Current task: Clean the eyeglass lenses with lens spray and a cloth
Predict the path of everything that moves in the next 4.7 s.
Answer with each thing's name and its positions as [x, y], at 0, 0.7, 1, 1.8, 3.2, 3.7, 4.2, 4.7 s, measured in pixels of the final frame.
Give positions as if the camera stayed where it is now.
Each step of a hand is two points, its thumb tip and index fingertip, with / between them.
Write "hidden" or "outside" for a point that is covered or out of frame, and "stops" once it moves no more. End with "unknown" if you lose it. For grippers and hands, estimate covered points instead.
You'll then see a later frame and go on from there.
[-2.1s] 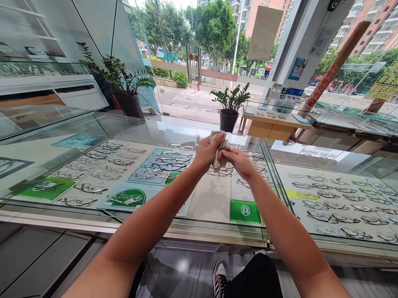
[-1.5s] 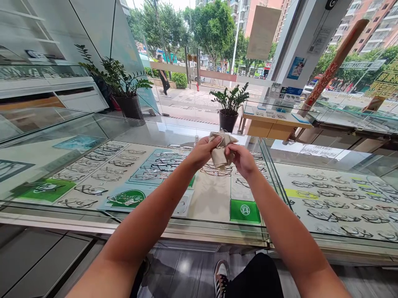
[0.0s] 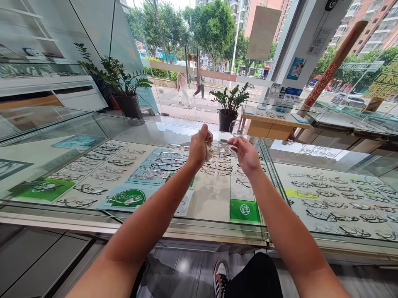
thin wire-frame eyeglasses: [225, 142] [224, 141] [225, 141] [227, 136] [241, 87] [241, 92] stops
beige cleaning cloth: [208, 149] [209, 142] [214, 145] [210, 140] [189, 86] stops
left hand: [207, 120]/[209, 142] [224, 139]/[219, 130] [226, 147]/[225, 126] [228, 141]/[218, 125] [233, 95]/[213, 68] [241, 99]/[214, 81] [243, 100]/[213, 83] [240, 104]/[214, 81]
right hand: [237, 136]/[236, 145] [235, 138]/[234, 147] [235, 142]/[234, 152] [241, 139]/[237, 138] [259, 98]/[270, 75] [258, 103]/[266, 85] [260, 107]/[271, 84] [257, 110]/[267, 88]

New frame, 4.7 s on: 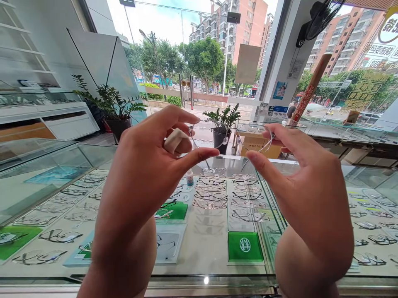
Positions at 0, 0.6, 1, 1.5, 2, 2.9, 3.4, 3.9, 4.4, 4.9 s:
thin wire-frame eyeglasses: [231, 138] [235, 139] [233, 137] [231, 138] [231, 138] [237, 115] [240, 114] [237, 110] [239, 112] [244, 115]
beige cleaning cloth: [176, 141] [182, 143] [183, 143] [182, 144] [180, 144] [186, 137] [194, 141] [184, 131] [184, 135] [190, 134]
left hand: [228, 153]/[201, 128] [233, 157]/[207, 130] [228, 152]/[206, 129] [230, 152]/[209, 127] [229, 154]/[208, 125] [218, 133]/[203, 97] [229, 132]/[210, 89] [224, 129]/[193, 82] [226, 133]/[190, 86] [229, 132]/[198, 88]
right hand: [247, 152]/[254, 131] [251, 152]/[258, 128] [247, 151]/[255, 131] [249, 150]/[255, 131] [248, 151]/[255, 133] [259, 134]/[273, 103] [260, 130]/[272, 99] [297, 125]/[288, 100] [305, 121]/[290, 90] [294, 122]/[283, 93]

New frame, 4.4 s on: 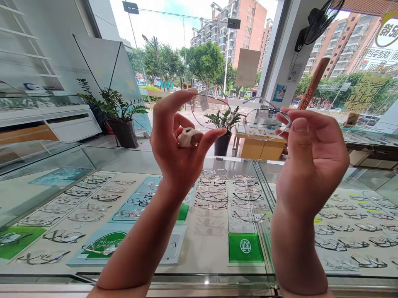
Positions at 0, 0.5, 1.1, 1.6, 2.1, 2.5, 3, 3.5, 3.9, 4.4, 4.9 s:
thin wire-frame eyeglasses: [239, 116] [243, 119] [233, 133] [232, 137] [231, 140] [236, 128] [232, 136] [229, 164] [232, 193] [221, 210] [218, 201]
beige cleaning cloth: [188, 137] [194, 136] [208, 144] [204, 148] [201, 147] [199, 147] [208, 145] [221, 161] [224, 188] [216, 211] [211, 198]
left hand: [227, 135]/[194, 93] [230, 134]/[201, 94] [229, 141]/[230, 114] [228, 150]/[228, 122] [230, 151]/[232, 121] [228, 140]/[225, 142] [237, 142]/[231, 148] [225, 168]/[220, 175] [220, 198]/[219, 200] [211, 216]/[211, 217] [209, 204]/[209, 204]
right hand: [299, 125]/[286, 96] [290, 125]/[280, 98] [250, 135]/[244, 139] [245, 140]/[241, 149] [240, 140]/[238, 148] [249, 133]/[244, 138] [236, 142]/[229, 146] [236, 141]/[243, 160] [225, 151]/[232, 169] [233, 165]/[237, 181] [233, 169]/[240, 183]

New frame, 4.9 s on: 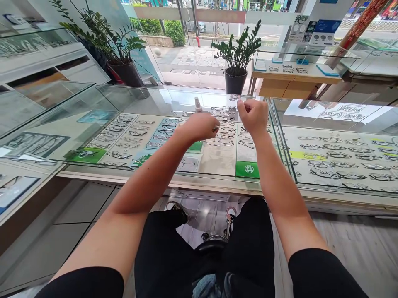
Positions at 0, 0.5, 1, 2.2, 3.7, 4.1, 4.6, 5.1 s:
thin wire-frame eyeglasses: [222, 132] [223, 131] [225, 106] [225, 100] [223, 102] [221, 97] [227, 103] [229, 107]
beige cleaning cloth: [216, 130] [215, 124] [191, 103] [194, 104] [193, 102] [187, 100] [190, 107] [203, 117]
left hand: [214, 134]/[214, 135] [215, 133]/[215, 136] [227, 106]/[221, 110] [225, 106]/[223, 107] [226, 104]/[225, 107] [224, 100]/[223, 104] [228, 105]/[226, 108] [219, 114]/[219, 110]
right hand: [237, 100]/[244, 115] [242, 102]/[249, 115] [240, 104]/[252, 116] [222, 107]/[227, 114] [243, 109]/[245, 93] [232, 112]/[233, 100] [222, 112]/[222, 104] [233, 108]/[228, 102]

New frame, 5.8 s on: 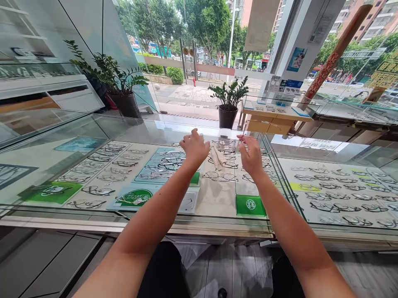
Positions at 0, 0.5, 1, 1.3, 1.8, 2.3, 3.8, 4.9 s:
beige cleaning cloth: [216, 157] [216, 157] [216, 157] [216, 157] [216, 157] [216, 157] [216, 157] [221, 145]
small lens spray bottle: [206, 136] [209, 132] [209, 139] [213, 140] [221, 143] [222, 148] [202, 140] hidden
left hand: [208, 142]/[201, 131] [216, 130]/[214, 124] [201, 115]/[210, 142] [209, 120]/[215, 143] [226, 132]/[223, 146] [228, 135]/[225, 150] [205, 144]/[200, 139] [216, 137]/[214, 142]
right hand: [241, 143]/[235, 138] [245, 140]/[239, 135] [237, 146]/[229, 145] [236, 147]/[227, 147] [234, 151]/[224, 151] [241, 143]/[233, 142] [244, 141]/[237, 139] [243, 141]/[236, 139]

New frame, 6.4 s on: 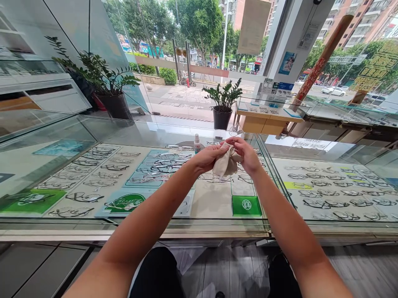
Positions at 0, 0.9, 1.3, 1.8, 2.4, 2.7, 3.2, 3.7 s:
beige cleaning cloth: [225, 162] [225, 158] [226, 157] [227, 153] [226, 156] [229, 156] [226, 156] [230, 156]

